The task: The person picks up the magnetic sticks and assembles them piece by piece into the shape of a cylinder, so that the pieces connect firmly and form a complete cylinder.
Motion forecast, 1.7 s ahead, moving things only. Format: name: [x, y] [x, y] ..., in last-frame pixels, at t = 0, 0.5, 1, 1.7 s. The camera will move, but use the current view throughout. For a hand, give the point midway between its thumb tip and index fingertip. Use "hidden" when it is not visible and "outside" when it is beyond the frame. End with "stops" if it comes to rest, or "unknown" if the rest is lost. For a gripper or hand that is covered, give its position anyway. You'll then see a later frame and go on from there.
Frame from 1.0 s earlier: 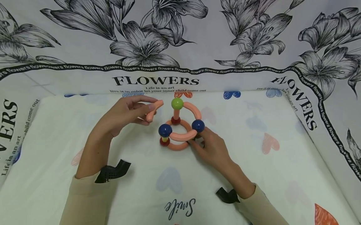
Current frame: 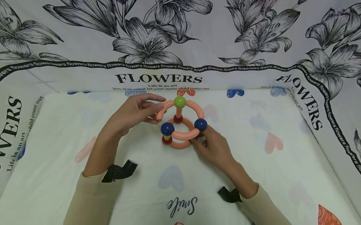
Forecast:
left hand: [159, 103] [162, 107] [163, 110] [164, 111]

